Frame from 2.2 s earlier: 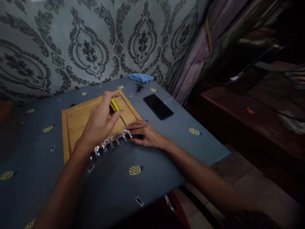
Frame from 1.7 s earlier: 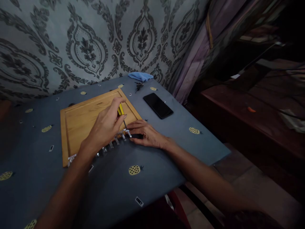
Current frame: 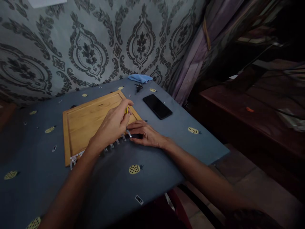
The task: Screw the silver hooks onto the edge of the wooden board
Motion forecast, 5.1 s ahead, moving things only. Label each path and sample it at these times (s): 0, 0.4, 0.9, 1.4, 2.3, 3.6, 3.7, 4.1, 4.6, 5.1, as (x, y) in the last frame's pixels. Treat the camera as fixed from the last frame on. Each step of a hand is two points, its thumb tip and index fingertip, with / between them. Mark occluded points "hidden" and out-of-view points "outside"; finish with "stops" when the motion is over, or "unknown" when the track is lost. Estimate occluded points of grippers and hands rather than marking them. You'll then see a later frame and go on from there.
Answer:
yellow and black screwdriver: (127, 112) (125, 112) (123, 111) (123, 112) (123, 112) (125, 112) (125, 112) (120, 111) (124, 112) (124, 114)
left hand: (128, 113)/(134, 107) (128, 103)/(132, 105) (127, 110)/(125, 111) (126, 112)/(126, 107) (122, 111)/(128, 104) (124, 113)/(130, 105) (124, 113)/(131, 105) (121, 109)/(127, 102) (124, 113)/(131, 105) (126, 113)/(131, 105)

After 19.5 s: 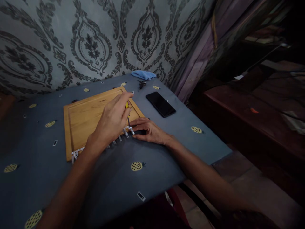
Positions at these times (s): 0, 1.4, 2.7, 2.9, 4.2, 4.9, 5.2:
left hand: (127, 106)/(135, 97) (127, 108)/(134, 100) (128, 109)/(134, 100) (131, 109)/(135, 101) (133, 109)/(136, 99) (130, 110)/(127, 99) (129, 111)/(129, 99)

